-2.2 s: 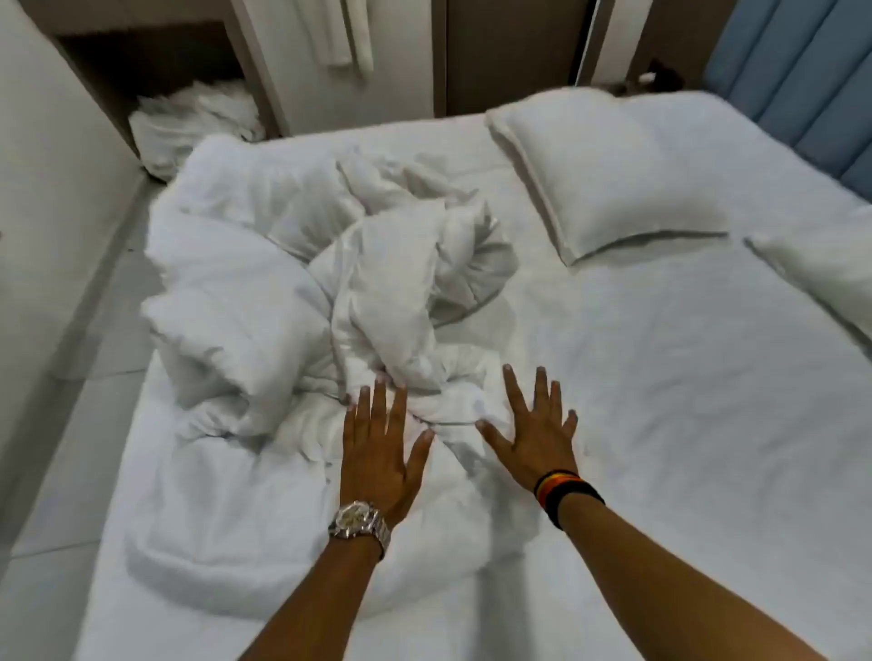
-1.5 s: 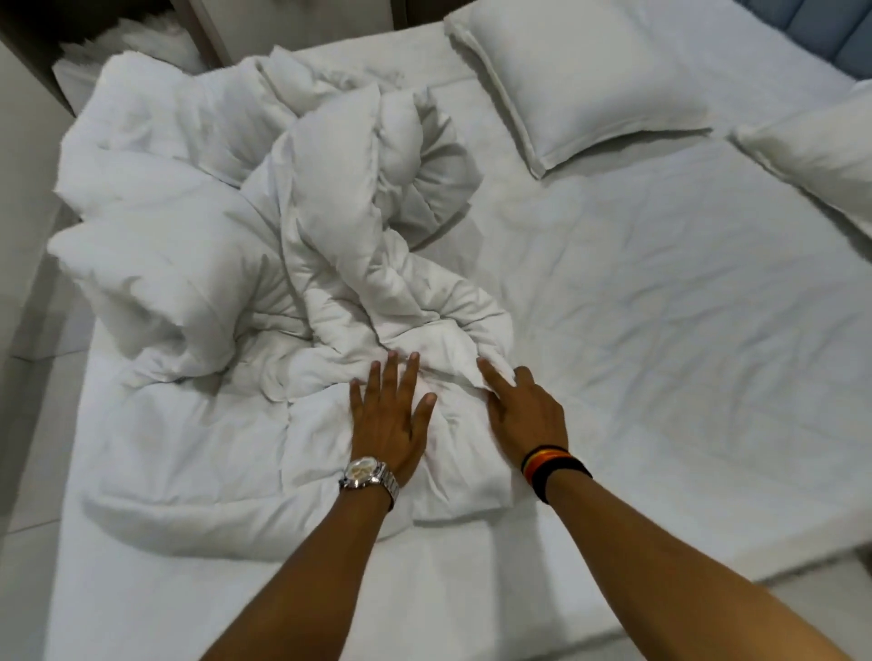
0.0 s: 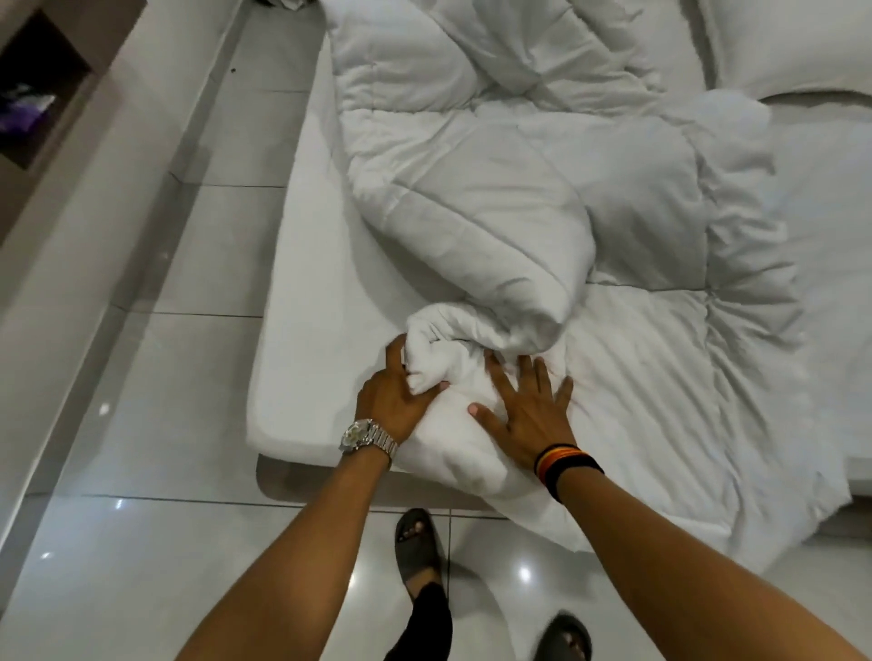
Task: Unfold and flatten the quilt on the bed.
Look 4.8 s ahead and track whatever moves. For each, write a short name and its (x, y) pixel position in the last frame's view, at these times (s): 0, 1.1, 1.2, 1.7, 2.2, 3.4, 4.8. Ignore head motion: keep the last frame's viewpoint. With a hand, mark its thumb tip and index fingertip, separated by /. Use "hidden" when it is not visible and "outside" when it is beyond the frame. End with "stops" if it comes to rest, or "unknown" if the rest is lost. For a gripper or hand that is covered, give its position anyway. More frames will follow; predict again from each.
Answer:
white quilt: (559, 232) (468, 212) (462, 208) (441, 168) (447, 131) (420, 31) outside
left hand: (445, 380)/(402, 336) (362, 288)/(339, 297) (333, 302)/(304, 305) (281, 188)/(298, 228) (384, 104)/(344, 119) outside outside
right hand: (474, 404)/(496, 352) (393, 334)/(424, 303) (370, 341)/(400, 309) (365, 246)/(413, 227) (368, 158)/(413, 150) (355, 3)/(397, 5) outside

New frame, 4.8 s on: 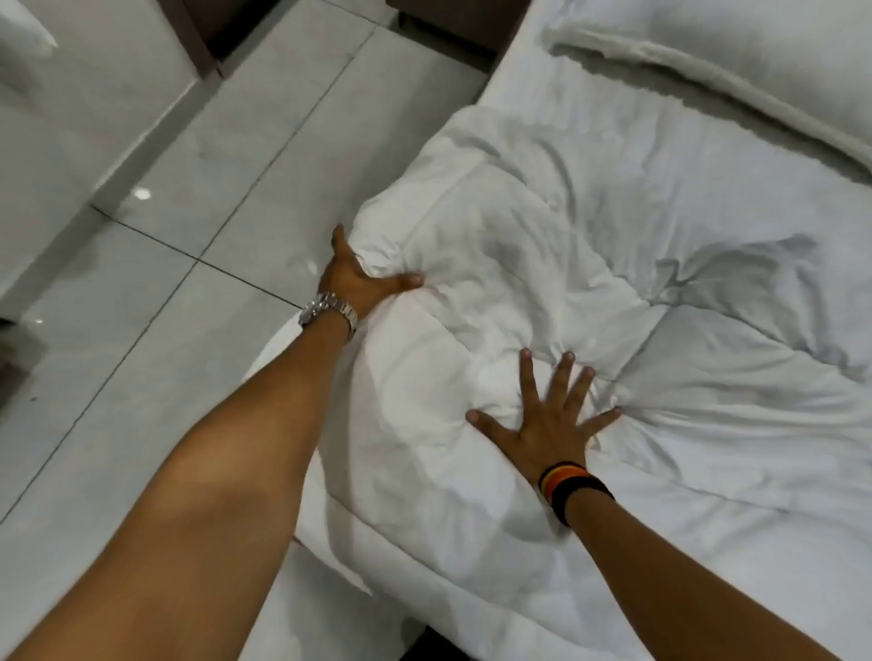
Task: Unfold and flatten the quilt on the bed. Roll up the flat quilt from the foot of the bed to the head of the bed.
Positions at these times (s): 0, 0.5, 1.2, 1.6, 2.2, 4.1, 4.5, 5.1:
white quilt: (599, 409) (603, 433) (593, 287) (557, 220) (565, 300) hidden (451, 289) (717, 195)
left hand: (423, 278)/(337, 230) (309, 291)/(246, 235) (486, 169)/(531, 125) (475, 16)/(464, 14) (449, 163)/(468, 121) unknown
right hand: (472, 412)/(532, 352) (430, 379)/(487, 336) (466, 214)/(527, 232) (437, 117)/(490, 141) (362, 313)/(404, 360) unknown

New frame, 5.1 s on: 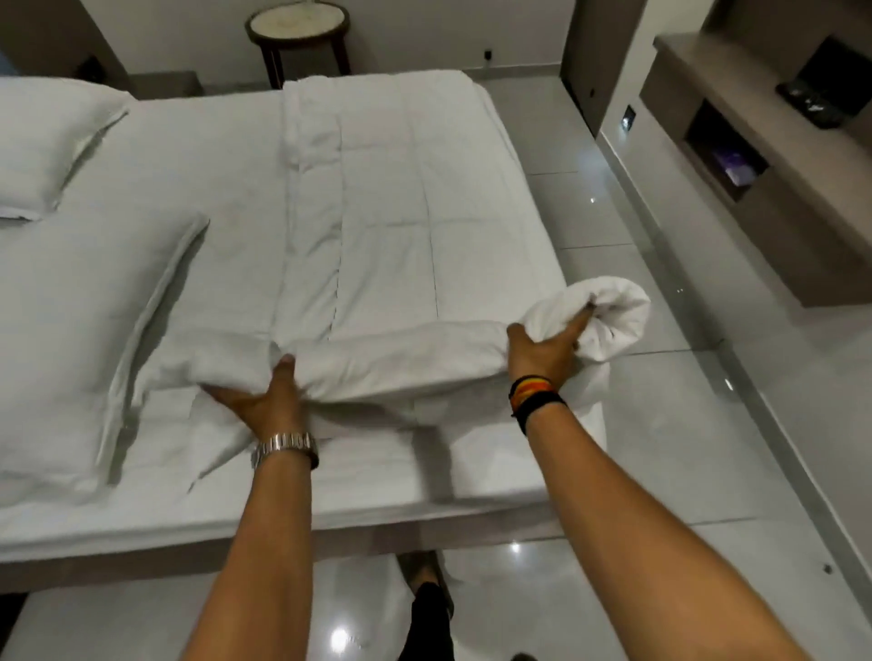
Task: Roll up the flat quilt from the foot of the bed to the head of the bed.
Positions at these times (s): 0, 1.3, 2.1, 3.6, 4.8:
white quilt: (402, 273) (406, 319) (375, 247) (412, 425) (385, 265)
left hand: (292, 347)/(202, 371) (324, 450)/(293, 457) (270, 279)/(224, 261) (281, 529)/(273, 587) (297, 305)/(257, 369)
right hand: (511, 322)/(590, 303) (525, 417)/(571, 419) (505, 256)/(548, 226) (514, 536)/(608, 533) (456, 290)/(518, 314)

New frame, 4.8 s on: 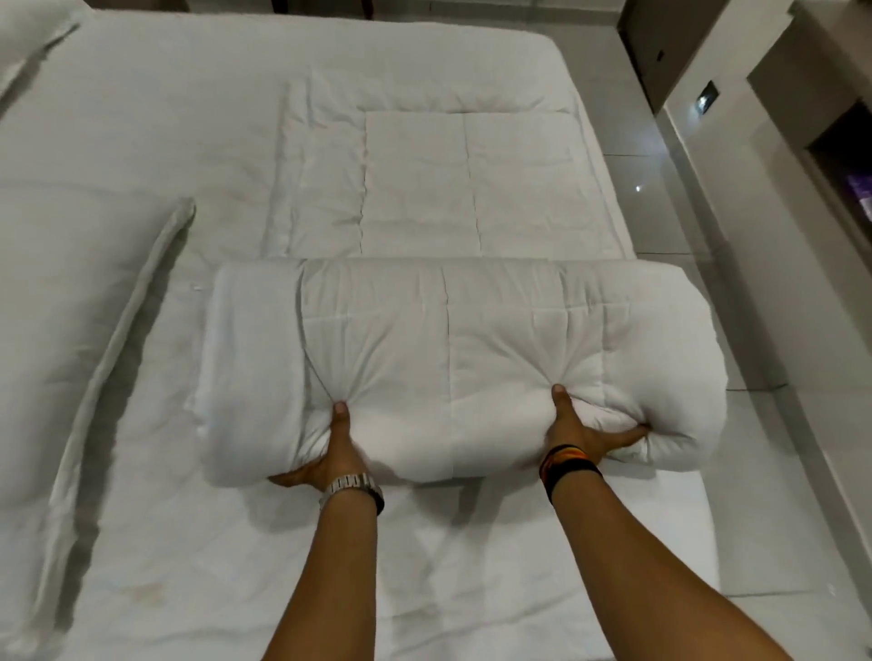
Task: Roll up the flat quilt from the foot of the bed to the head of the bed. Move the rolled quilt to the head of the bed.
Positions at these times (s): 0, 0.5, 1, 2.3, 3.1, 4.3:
white quilt: (456, 334) (476, 490) outside (471, 394) (463, 379) (506, 393)
left hand: (329, 392)/(265, 465) (323, 577)/(215, 651) outside (350, 411)/(304, 475) (370, 341)/(308, 303) (454, 440)/(381, 481)
right hand: (558, 385)/(642, 426) (606, 567)/(708, 589) outside (604, 407)/(702, 417) (546, 351)/(556, 294) (488, 268)/(477, 241)

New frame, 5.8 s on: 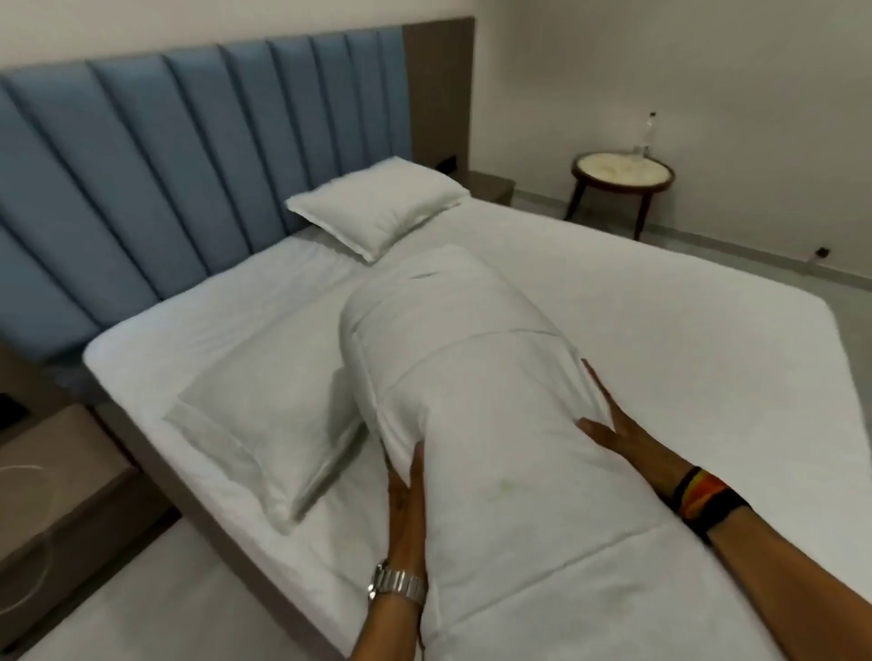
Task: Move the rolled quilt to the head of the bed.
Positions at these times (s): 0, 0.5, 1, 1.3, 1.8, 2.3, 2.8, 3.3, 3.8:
white quilt: (511, 470) (350, 305) (233, 240) (207, 252) (234, 271) (218, 279) (198, 271) stops
white pillow: (279, 402) (279, 402) (279, 402) (279, 402) (279, 402) (279, 402) (365, 417) (313, 317) (277, 278)
left hand: (425, 436)/(394, 431) (265, 236)/(270, 234) (193, 166)/(209, 180) (176, 191)/(194, 200) (216, 278)/(212, 263) (203, 263)/(200, 253) (275, 310)/(272, 309) (205, 166)/(212, 166) (164, 204)/(162, 192)
right hand: (583, 410)/(589, 355) (326, 221)/(379, 198) (222, 175)/(287, 172) (186, 230)/(244, 238) (233, 240)/(261, 225) (246, 239)/(270, 234) (334, 337)/(378, 348) (270, 228)/(315, 231) (166, 207)/(203, 197)

